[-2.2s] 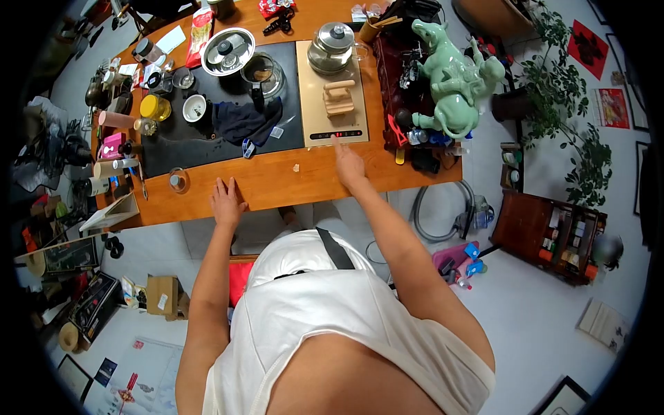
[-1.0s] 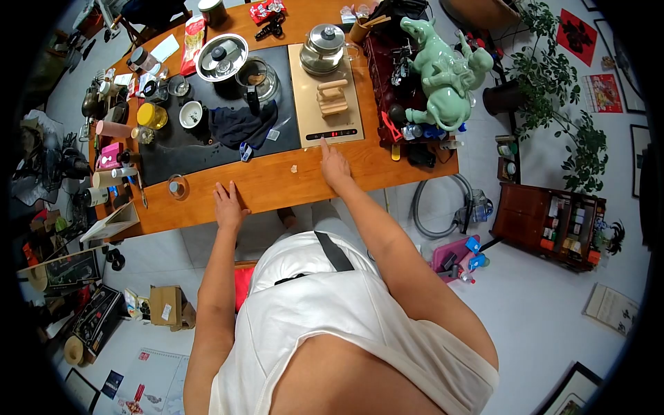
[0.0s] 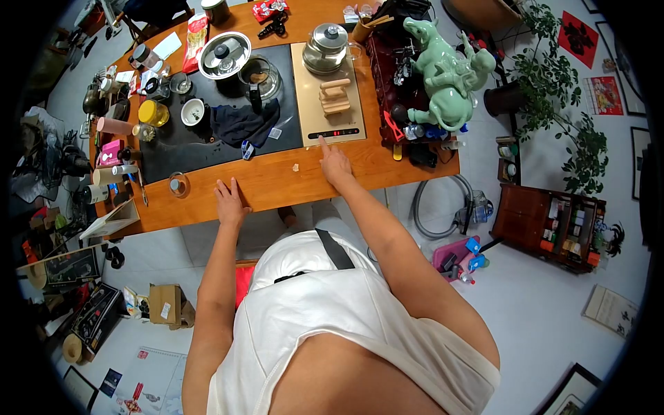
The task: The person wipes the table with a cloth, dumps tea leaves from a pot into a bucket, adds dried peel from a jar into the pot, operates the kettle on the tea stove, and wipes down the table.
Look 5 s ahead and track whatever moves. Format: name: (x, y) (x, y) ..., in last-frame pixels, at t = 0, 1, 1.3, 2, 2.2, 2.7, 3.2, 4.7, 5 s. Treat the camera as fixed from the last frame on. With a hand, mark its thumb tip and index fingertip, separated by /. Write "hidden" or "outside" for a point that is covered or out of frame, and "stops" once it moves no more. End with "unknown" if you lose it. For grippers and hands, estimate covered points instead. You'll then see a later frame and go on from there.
dark blue cloth: (244, 123) (236, 122) (234, 123) (276, 174) (289, 178) (270, 191) (345, 170) (265, 176) (249, 161)
small glass teapot lid: (178, 185) (178, 185) (178, 185) (178, 185) (178, 185) (178, 185) (177, 186) (257, 67) (255, 70)
left hand: (247, 211)/(230, 178) (244, 209)/(229, 190) (237, 224)/(223, 209) (269, 186)/(268, 177) (279, 177)/(286, 176) (224, 203)/(221, 198) (181, 193)/(161, 192) (257, 72)/(249, 61) (207, 110)/(179, 100)
right hand: (321, 161)/(323, 137) (251, 142)/(236, 129) (244, 135)/(242, 129) (289, 173)/(288, 161) (275, 204)/(277, 187) (274, 203)/(265, 185) (333, 179)/(340, 158) (262, 188)/(252, 168) (246, 173)/(236, 153)

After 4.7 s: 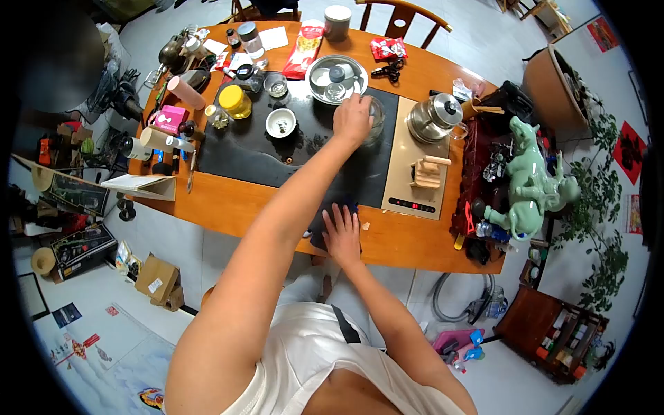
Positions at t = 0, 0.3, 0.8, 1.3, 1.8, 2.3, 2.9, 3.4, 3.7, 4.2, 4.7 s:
dark blue cloth: (332, 221) (321, 198) (319, 209) (309, 188) (300, 168) (264, 126) (255, 175) (217, 161) (231, 197) (210, 180) (222, 204)
small white tea bowl: (281, 123) (281, 123) (283, 122) (296, 108) stops
white desk calendar: (140, 186) (140, 186) (140, 186) (140, 186) (140, 186) (140, 186) (140, 186) (140, 186) (140, 186) (145, 188) (153, 198)
left hand: (371, 116)/(368, 101) (302, 130)/(278, 106) (291, 137)/(275, 104) (301, 120)/(289, 88) (261, 145)/(241, 130) (225, 197)/(205, 188) (223, 197)/(205, 189) (210, 203)/(193, 196) (132, 212)/(127, 217) (103, 176)/(107, 173) (111, 192)/(113, 193)
right hand: (327, 234)/(326, 212) (316, 213)/(316, 189) (317, 228)/(314, 206) unknown

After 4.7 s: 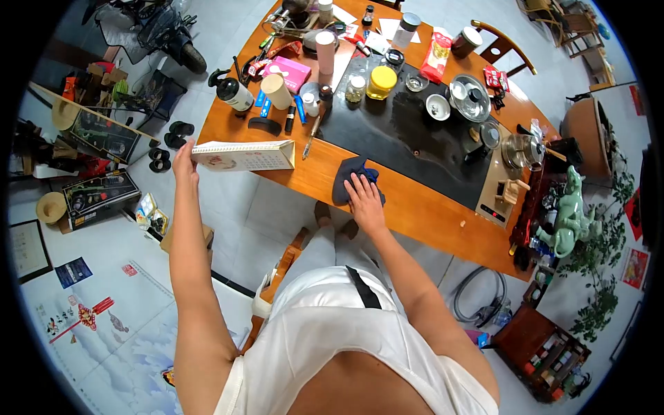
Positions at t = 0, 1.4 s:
dark blue cloth: (355, 181) (374, 203)
white desk calendar: (244, 156) (430, 183)
left hand: (190, 139)/(191, 141) (407, 151)/(404, 157)
right hand: (352, 200)/(347, 182) (363, 217)/(357, 199)

